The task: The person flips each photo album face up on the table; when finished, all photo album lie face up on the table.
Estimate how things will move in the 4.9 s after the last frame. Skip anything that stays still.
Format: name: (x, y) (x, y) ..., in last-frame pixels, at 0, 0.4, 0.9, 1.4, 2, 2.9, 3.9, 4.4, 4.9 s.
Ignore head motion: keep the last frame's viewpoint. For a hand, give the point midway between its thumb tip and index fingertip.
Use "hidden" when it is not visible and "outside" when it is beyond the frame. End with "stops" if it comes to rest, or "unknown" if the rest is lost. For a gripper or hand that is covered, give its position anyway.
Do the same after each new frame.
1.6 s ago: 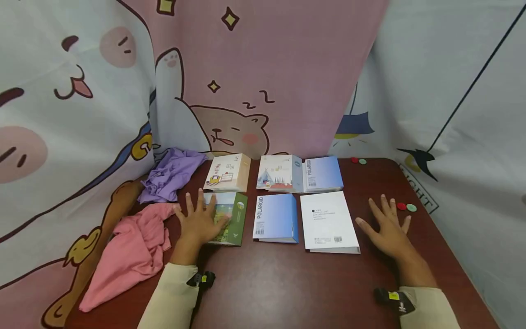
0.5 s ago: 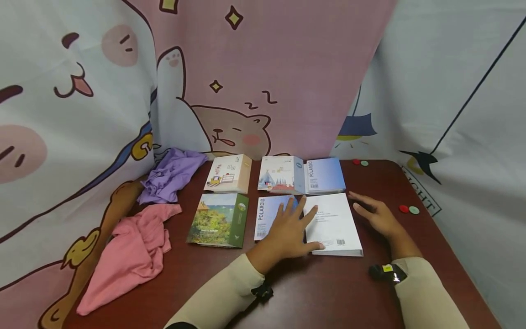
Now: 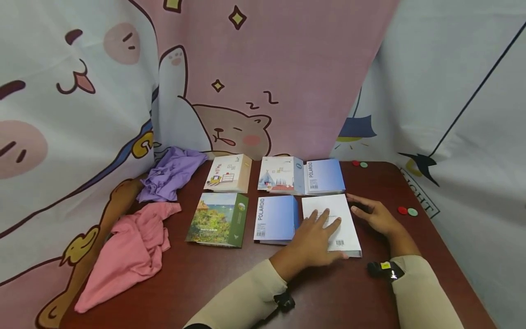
white photo album: (331, 225) (331, 225) (331, 225) (337, 223) (341, 220) (326, 220) (336, 227) stops
left hand: (350, 236) (355, 241) (355, 240) (359, 237) (351, 232) (333, 228) (333, 237) (317, 228) (301, 229)
right hand: (355, 202) (354, 204) (354, 205) (358, 200) (365, 197) (342, 218) (343, 226) (331, 216) (306, 208)

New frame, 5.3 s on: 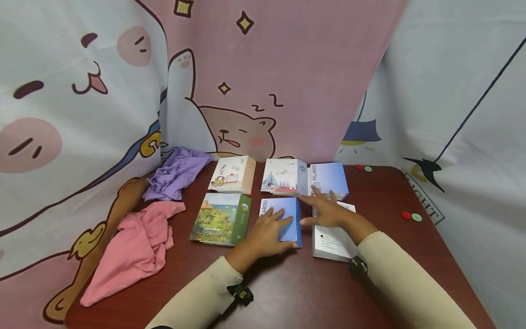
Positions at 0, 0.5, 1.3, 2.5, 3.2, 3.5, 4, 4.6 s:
blue Polaroid photo album: (280, 221) (280, 222) (293, 219) (284, 224) stops
left hand: (302, 232) (301, 230) (294, 219) (277, 225) (269, 221) (253, 220) (243, 224) (241, 232)
right hand: (304, 209) (302, 209) (305, 201) (293, 230) (288, 227) (275, 217) (256, 210) (250, 206)

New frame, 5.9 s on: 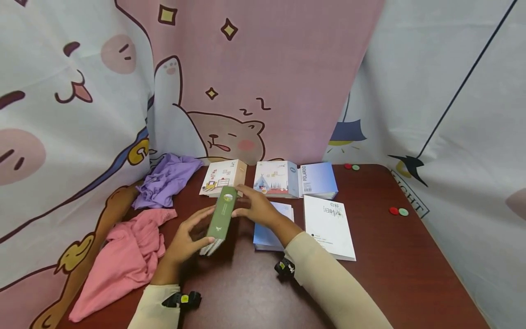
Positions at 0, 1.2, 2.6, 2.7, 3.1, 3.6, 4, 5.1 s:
green landscape photo album: (219, 220) (208, 219) (213, 227) stops
cream cartoon photo album: (224, 177) (224, 177) (224, 177) (224, 177) (224, 177) (224, 177) (224, 179) (231, 170)
left hand: (220, 224) (199, 221) (220, 201) (223, 197) (231, 188) (240, 186) (240, 187) (230, 170)
right hand: (237, 201) (222, 222) (236, 212) (237, 207) (246, 192) (250, 190) (251, 191) (242, 182)

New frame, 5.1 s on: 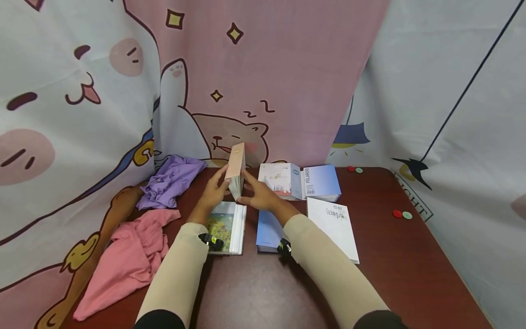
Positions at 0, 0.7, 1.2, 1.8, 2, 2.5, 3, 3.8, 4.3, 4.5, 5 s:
cream cartoon photo album: (235, 171) (227, 175) (226, 178) stops
photo album with tent illustration: (279, 181) (279, 181) (279, 181) (279, 181) (279, 181) (279, 181) (279, 180) (279, 168) (268, 172) (269, 175) (270, 181)
left hand: (234, 172) (225, 177) (217, 180) (233, 177) (247, 178) (276, 187) (278, 191) (284, 179) (269, 170) (267, 174) (263, 179)
right hand: (245, 184) (242, 198) (255, 190) (272, 183) (281, 180) (291, 184) (292, 185) (299, 159) (282, 180) (283, 185) (285, 189)

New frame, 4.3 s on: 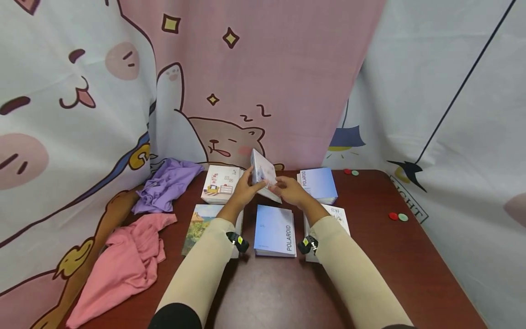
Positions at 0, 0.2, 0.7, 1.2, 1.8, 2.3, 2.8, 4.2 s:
photo album with tent illustration: (265, 175) (266, 178) (267, 184) stops
blue Polaroid photo album: (317, 186) (317, 186) (317, 186) (317, 186) (317, 186) (316, 184) (319, 175) (306, 185)
left hand: (266, 173) (264, 176) (260, 182) (278, 179) (312, 190) (323, 197) (326, 188) (309, 187)
right hand: (279, 182) (280, 188) (281, 192) (296, 179) (329, 182) (332, 182) (333, 168) (321, 189)

